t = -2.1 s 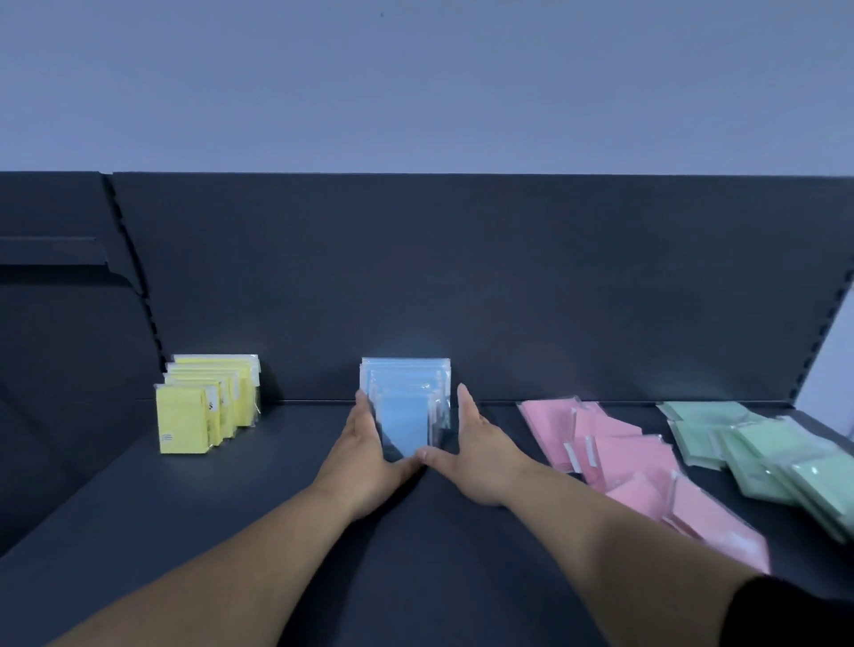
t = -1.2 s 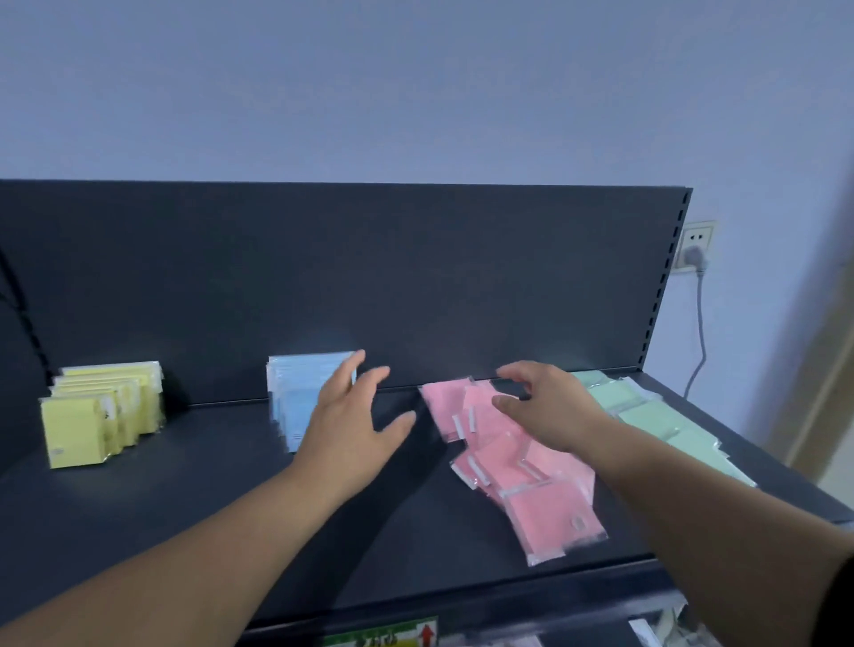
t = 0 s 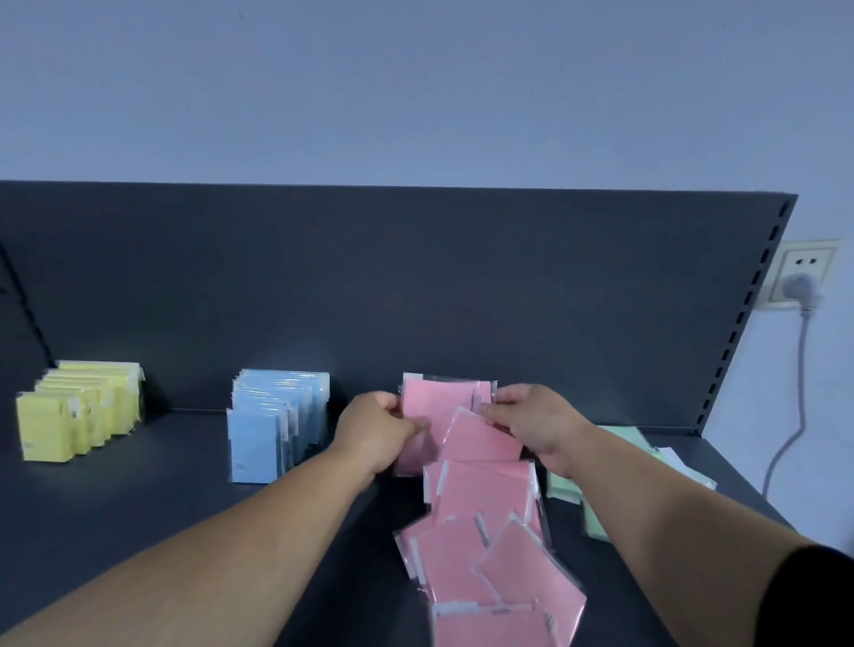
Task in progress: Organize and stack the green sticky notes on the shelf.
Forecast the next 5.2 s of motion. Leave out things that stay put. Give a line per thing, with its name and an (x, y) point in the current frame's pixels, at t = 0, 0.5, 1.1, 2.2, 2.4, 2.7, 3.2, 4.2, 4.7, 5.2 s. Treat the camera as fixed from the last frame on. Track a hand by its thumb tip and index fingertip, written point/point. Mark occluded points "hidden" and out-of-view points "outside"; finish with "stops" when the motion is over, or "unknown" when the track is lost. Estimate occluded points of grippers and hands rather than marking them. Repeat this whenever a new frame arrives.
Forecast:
pink sticky note pack: (430, 411) (425, 384) (409, 380) (451, 402) (454, 379) (455, 434) (501, 409) (480, 405) (469, 408) (448, 390)
pink sticky note pack: (478, 438) (483, 389) (507, 411) (476, 432) (468, 397) (458, 439) (501, 411) (477, 418) (469, 422) (448, 397)
pink sticky note pack: (480, 488) (480, 488) (480, 488) (480, 488) (480, 488) (480, 488) (477, 503) (466, 450) (466, 440) (445, 403)
left hand: (427, 421)/(417, 415) (404, 367)/(401, 355) (378, 346)/(387, 345) (454, 412)/(453, 391) (437, 383)/(444, 363) (446, 450)/(445, 439) (439, 476)/(428, 492) (416, 396)/(424, 402) (438, 432)/(431, 420) (423, 400)/(416, 367)
right hand: (475, 411)/(477, 417) (479, 391)/(476, 387) (527, 383)/(479, 373) (457, 401)/(484, 352) (480, 389)/(495, 343) (479, 452)/(467, 415) (526, 411)/(528, 400) (485, 448)/(494, 424) (494, 451)/(495, 413) (474, 405)/(479, 385)

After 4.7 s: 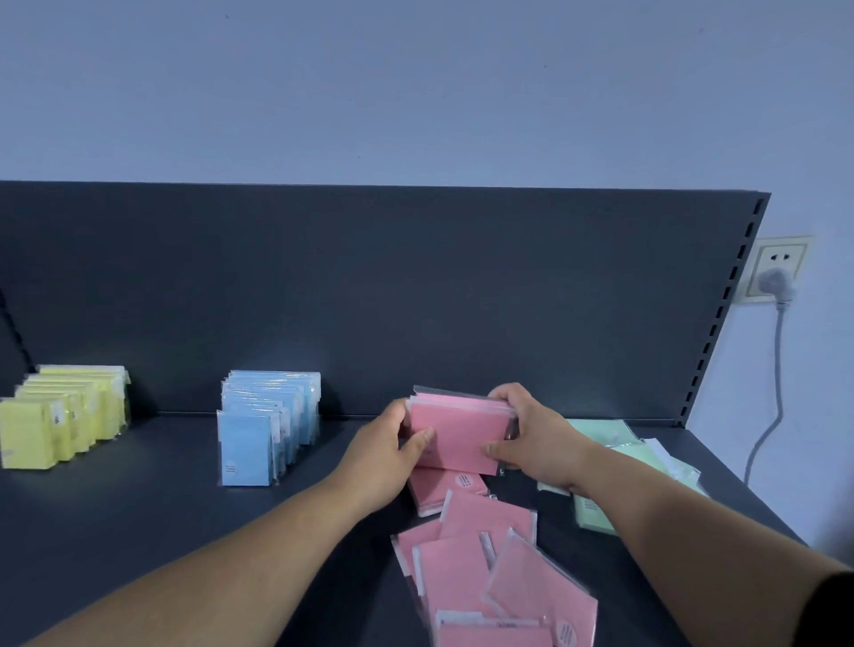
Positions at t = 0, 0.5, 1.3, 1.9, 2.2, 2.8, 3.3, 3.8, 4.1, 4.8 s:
pink sticky note pack: (460, 404) (439, 387) (439, 382) (441, 380) (441, 380) (441, 380) (441, 380) (441, 380) (441, 380) hidden
pink sticky note pack: (460, 418) (439, 394) (439, 396) (440, 398) hidden hidden hidden hidden hidden hidden
pink sticky note pack: (458, 435) (437, 399) (435, 403) (448, 407) (448, 407) (448, 407) (448, 407) (448, 407) (448, 407) hidden
small pink sticky note pack: (444, 487) (444, 487) (444, 487) (447, 480) (441, 459) (441, 437) (455, 433) (446, 453) (441, 436) (437, 410)
pink sticky note pack: (488, 515) (488, 515) (488, 515) (492, 525) (496, 499) (490, 459) (452, 470) (446, 468) (441, 448) (434, 420)
left hand: (430, 429)/(423, 417) (414, 398)/(407, 365) (415, 393)/(391, 392) (447, 497)/(411, 455) (421, 438)/(414, 414) (435, 392)/(441, 387) (465, 440)/(453, 404) (434, 458)/(429, 439) (429, 436)/(421, 427) (422, 430)/(406, 415)
right hand: (485, 446)/(486, 408) (465, 401)/(470, 382) (469, 414)/(486, 398) (478, 537)/(501, 515) (493, 481)/(488, 477) (492, 456)/(491, 432) (459, 457)/(474, 434) (466, 478)/(480, 450) (466, 454)/(474, 449) (453, 436)/(482, 396)

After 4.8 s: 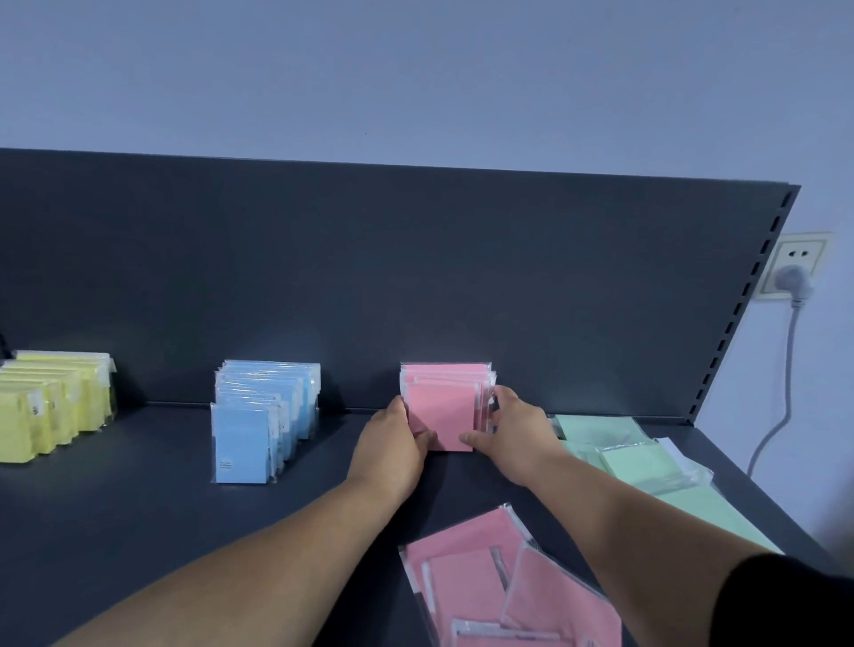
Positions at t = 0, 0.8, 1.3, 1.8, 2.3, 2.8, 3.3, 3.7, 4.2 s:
wide pink sticky note pack: (464, 536) (475, 538) (519, 412) (540, 380) (537, 353) (469, 385) (443, 376) (444, 377) hidden
left hand: (428, 426)/(410, 410) (460, 545)/(443, 535) (430, 397)/(424, 362) (445, 418)/(441, 370) (439, 428)/(438, 381) (435, 436)/(436, 385) (429, 422)/(403, 401) (436, 431)/(397, 391) (487, 482)/(458, 439)
right hand: (460, 432)/(489, 391) (484, 520)/(497, 506) (538, 387)/(541, 391) (565, 351)/(558, 358) (557, 322)/(549, 321) (486, 367)/(477, 367) (432, 441)/(465, 404) (458, 450)/(486, 386) (474, 477)/(517, 390)

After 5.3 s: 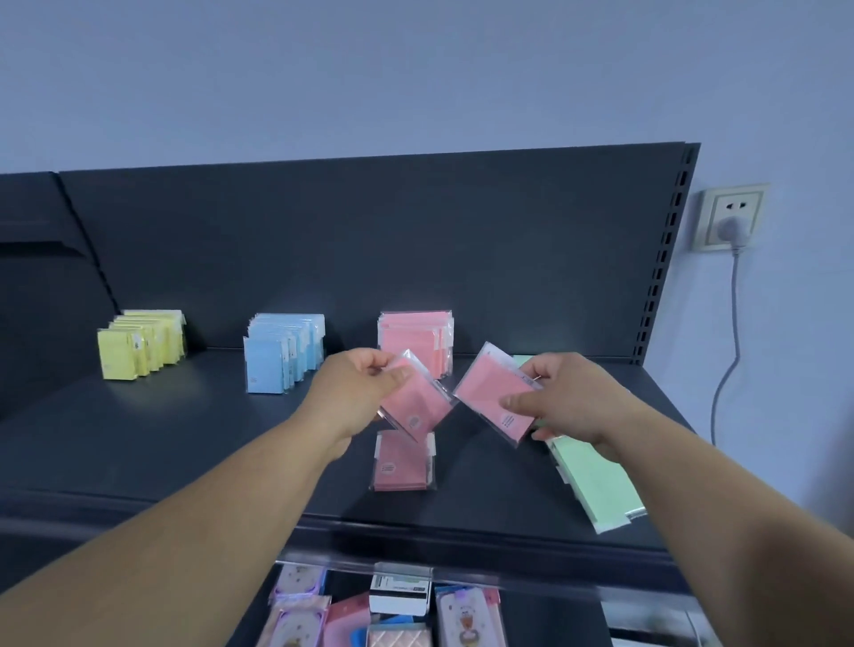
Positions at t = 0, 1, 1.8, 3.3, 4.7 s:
pink sticky note pack: (498, 392) (493, 428) (415, 369) (406, 342) (410, 352)
pink sticky note pack: (415, 396) (487, 430) (417, 377) (409, 350) (407, 358)
small pink sticky note pack: (403, 460) (404, 459) (410, 382) (404, 358) (400, 356)
left hand: (410, 367)/(407, 365) (436, 478)/(394, 437) (403, 362)/(400, 338) (419, 360)/(369, 320) (406, 334)/(385, 287)
right hand: (498, 400)/(506, 392) (489, 438)/(509, 409) (400, 377)/(414, 380) (399, 387)/(451, 310) (429, 368)/(458, 301)

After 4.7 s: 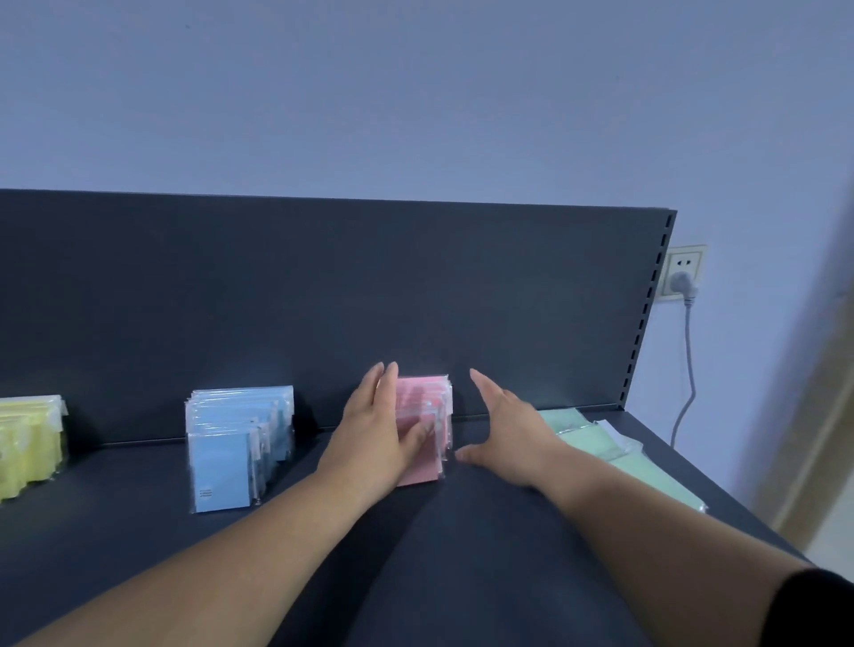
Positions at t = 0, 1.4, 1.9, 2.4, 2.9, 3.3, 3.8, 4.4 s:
green sticky note pack with hang tab: hidden (554, 456) (541, 424) (536, 389) (543, 398) (529, 402) (524, 377) (571, 383)
green sticky note pack: hidden (582, 451) (575, 444) (589, 443) (580, 469) stops
green sticky note pack: hidden (609, 419) (609, 419) (609, 419) (609, 419) (609, 419) (604, 414) (646, 388)
left hand: (429, 412)/(390, 353) (557, 475)/(522, 460) (518, 392)/(509, 398) (500, 383)/(494, 337) (534, 395)/(526, 355) (508, 377)/(495, 372) (498, 360)/(494, 361) (544, 358)/(550, 365)
right hand: (455, 449)/(473, 364) (600, 444)/(599, 423) (590, 442)/(599, 435) (616, 429)/(606, 419) (566, 378)/(556, 382) (565, 397)/(553, 392) (571, 432)/(581, 409) (583, 393)/(585, 375)

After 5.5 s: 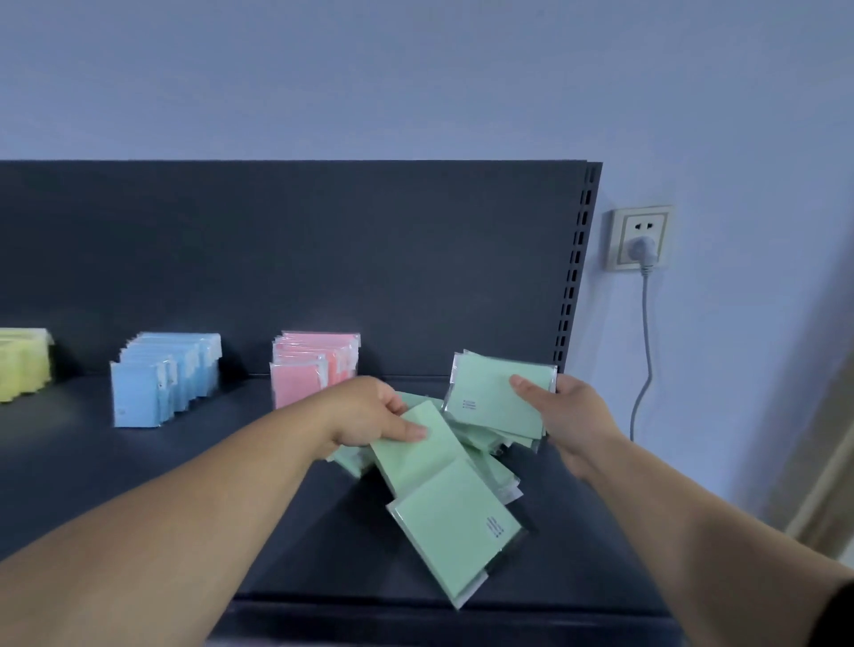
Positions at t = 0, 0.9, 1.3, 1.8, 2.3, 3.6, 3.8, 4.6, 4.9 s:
green sticky note pack with hang tab: (504, 390) (502, 369) (492, 378) (478, 347) (464, 353) stops
green sticky note pack: (483, 438) (483, 438) (483, 438) (483, 438) (483, 438) (473, 431) (482, 410) (530, 431) (539, 443)
green sticky note pack: (498, 396) (497, 388) (490, 388) (478, 356) (465, 361) (469, 370) stops
green sticky note pack: (416, 450) (461, 368) (465, 355) (471, 341) (452, 345) (490, 393) stops
small green sticky note pack: (417, 419) (417, 419) (417, 419) (417, 419) (417, 419) (410, 380) (409, 382) hidden hidden
left hand: (428, 440)/(412, 430) (490, 341)/(489, 313) (466, 374)/(445, 327) (469, 355)/(451, 322) (441, 368)/(427, 358) (409, 391)/(408, 352) (394, 368)/(390, 331) (459, 485)/(421, 453) (458, 482)/(431, 451)
right hand: (510, 376)/(516, 385) (470, 372)/(485, 363) (482, 379)/(492, 365) (489, 362)/(502, 346) (483, 366)/(496, 368) (461, 443)/(500, 451) (485, 407)/(497, 408) (540, 412)/(551, 411) (521, 419)/(536, 404)

